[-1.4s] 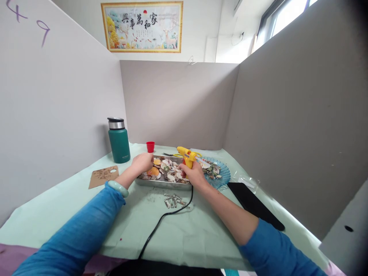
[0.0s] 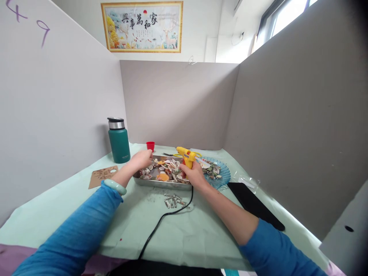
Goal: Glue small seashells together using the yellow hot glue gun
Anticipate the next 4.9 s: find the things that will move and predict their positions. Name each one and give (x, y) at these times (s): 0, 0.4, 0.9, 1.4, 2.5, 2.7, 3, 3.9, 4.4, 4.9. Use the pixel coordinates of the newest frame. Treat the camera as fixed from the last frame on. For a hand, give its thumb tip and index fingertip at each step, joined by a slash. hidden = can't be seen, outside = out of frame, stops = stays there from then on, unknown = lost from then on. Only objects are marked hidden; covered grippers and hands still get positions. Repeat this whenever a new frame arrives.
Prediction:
left hand: (151, 161)/(151, 160) (148, 170)/(149, 168) (153, 173)/(155, 172) (160, 173)/(160, 171) (149, 173)/(150, 172) (149, 172)/(150, 172) (152, 166)/(152, 166) (157, 168)/(156, 165) stops

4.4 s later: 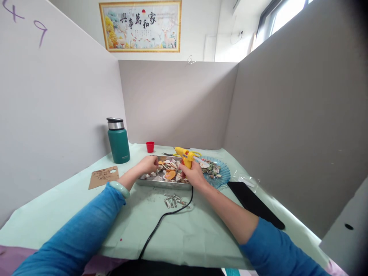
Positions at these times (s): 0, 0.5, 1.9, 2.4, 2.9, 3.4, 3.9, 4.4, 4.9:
left hand: (158, 169)/(157, 167) (159, 167)/(157, 166) (166, 154)/(162, 154) stops

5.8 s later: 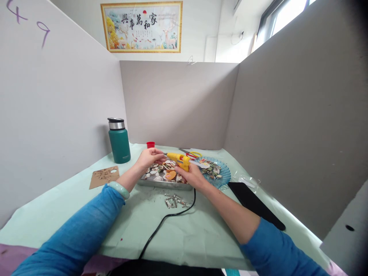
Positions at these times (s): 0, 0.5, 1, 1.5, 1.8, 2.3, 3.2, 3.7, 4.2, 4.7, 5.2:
yellow hot glue gun: (182, 160) (182, 159) (182, 159) (187, 157) (185, 158) (185, 158) (189, 157) stops
small brownish seashell: (164, 155) (163, 155) (163, 155) (172, 161) (175, 164) (176, 166) (180, 164) (182, 163) (181, 163) (181, 165) (180, 166)
small white seashell: hidden hidden hidden hidden hidden hidden hidden (166, 164) (178, 165) stops
left hand: (166, 155)/(162, 154) (167, 154)/(162, 154) (166, 154)/(162, 154) (172, 162)/(171, 160) (175, 165)/(175, 164) (176, 166)/(176, 167) (156, 174)/(158, 173) (167, 168)/(164, 166) (179, 167)/(178, 165) (180, 166)/(175, 163) (181, 167)/(174, 164)
right hand: (175, 167)/(176, 168) (175, 167)/(176, 168) (175, 167)/(176, 168) (179, 161)/(180, 162) (176, 167)/(177, 164) (176, 169)/(176, 164) (179, 165)/(181, 160) stops

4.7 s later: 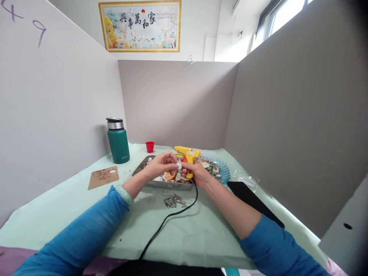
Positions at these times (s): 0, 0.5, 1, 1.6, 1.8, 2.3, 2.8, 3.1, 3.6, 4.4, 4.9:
small white seashell: (179, 165) (178, 166) (178, 165) (177, 165) (176, 165) (175, 163) (174, 163) (172, 163) (173, 167) (173, 163) (175, 163)

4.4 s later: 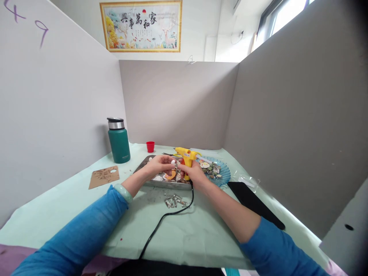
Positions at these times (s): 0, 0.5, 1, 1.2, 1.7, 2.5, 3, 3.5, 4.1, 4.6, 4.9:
flat white seashell: hidden hidden hidden hidden hidden hidden (164, 165) (168, 162) (174, 167) stops
left hand: (177, 167)/(176, 164) (177, 165)/(177, 165) (179, 172)/(176, 172) (180, 171)/(175, 172) (172, 160)/(168, 160) (153, 177)/(156, 176) (165, 164)/(166, 162) (171, 164)/(169, 161) (175, 168)/(176, 161) (175, 168)/(173, 167) (174, 166)/(172, 165)
right hand: (178, 165)/(180, 162) (178, 164)/(180, 162) (177, 165)/(179, 162) (176, 165)/(179, 162) (176, 165)/(178, 162) (178, 165)/(181, 162) (177, 166)/(180, 162) (177, 166)/(180, 162) (174, 169)/(177, 164) (174, 172)/(175, 166) (175, 168)/(177, 163)

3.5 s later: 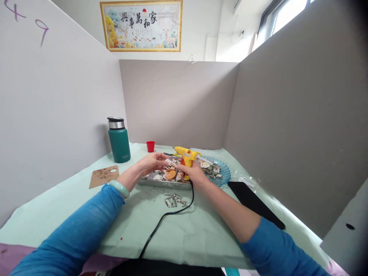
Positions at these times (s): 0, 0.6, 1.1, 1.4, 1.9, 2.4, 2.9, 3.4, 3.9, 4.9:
flat white seashell: (168, 162) (174, 167) (173, 167) (173, 164) (173, 164) stops
left hand: (171, 163)/(169, 160) (175, 168)/(176, 161) (174, 168)/(173, 167) (174, 165)/(172, 165) (174, 164)/(173, 163) (175, 168)/(177, 161) (176, 167)/(176, 164) stops

